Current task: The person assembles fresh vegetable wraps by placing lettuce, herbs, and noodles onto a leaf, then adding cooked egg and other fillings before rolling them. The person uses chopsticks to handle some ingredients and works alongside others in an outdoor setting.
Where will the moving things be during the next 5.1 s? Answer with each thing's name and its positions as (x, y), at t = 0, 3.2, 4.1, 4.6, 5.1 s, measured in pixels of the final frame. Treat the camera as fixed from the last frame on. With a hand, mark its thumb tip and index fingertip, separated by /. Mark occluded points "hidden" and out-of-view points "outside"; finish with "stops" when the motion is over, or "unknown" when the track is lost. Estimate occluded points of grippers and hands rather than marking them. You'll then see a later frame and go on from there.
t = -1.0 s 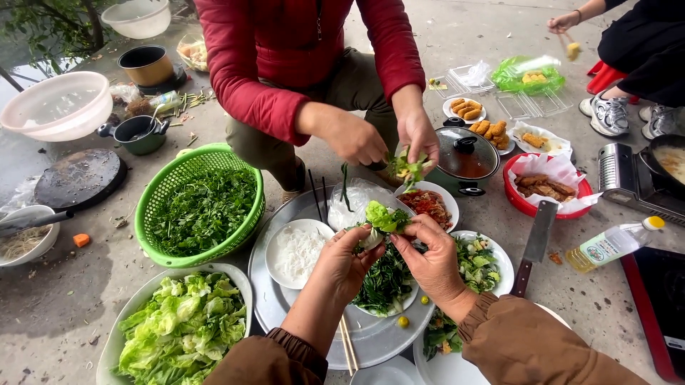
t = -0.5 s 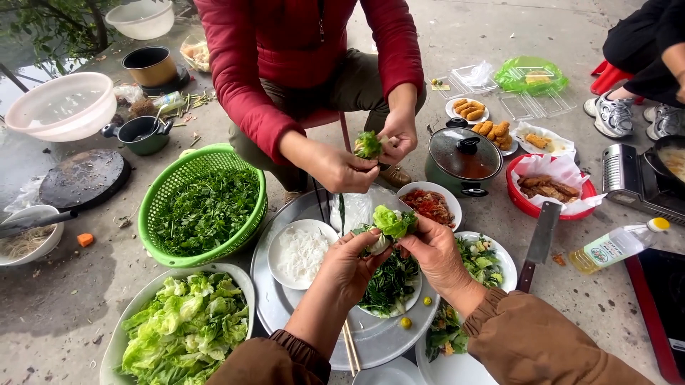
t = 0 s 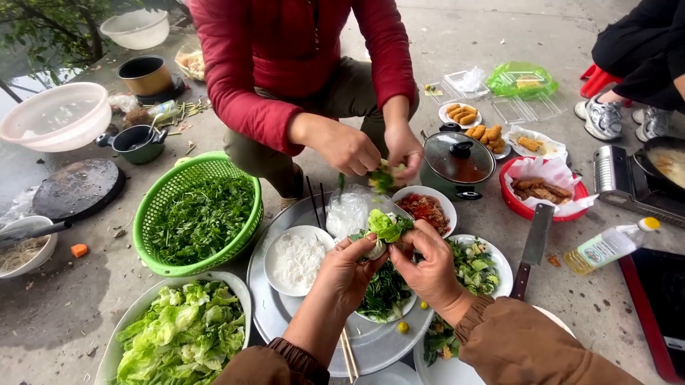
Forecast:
black-handled scissors: hidden (442, 260) (406, 258) (406, 258) hidden
left hand: (373, 237)/(370, 237) (294, 343)/(299, 305) (175, 336)/(160, 310) outside outside
right hand: (387, 242)/(397, 249) (485, 286)/(480, 273) unknown

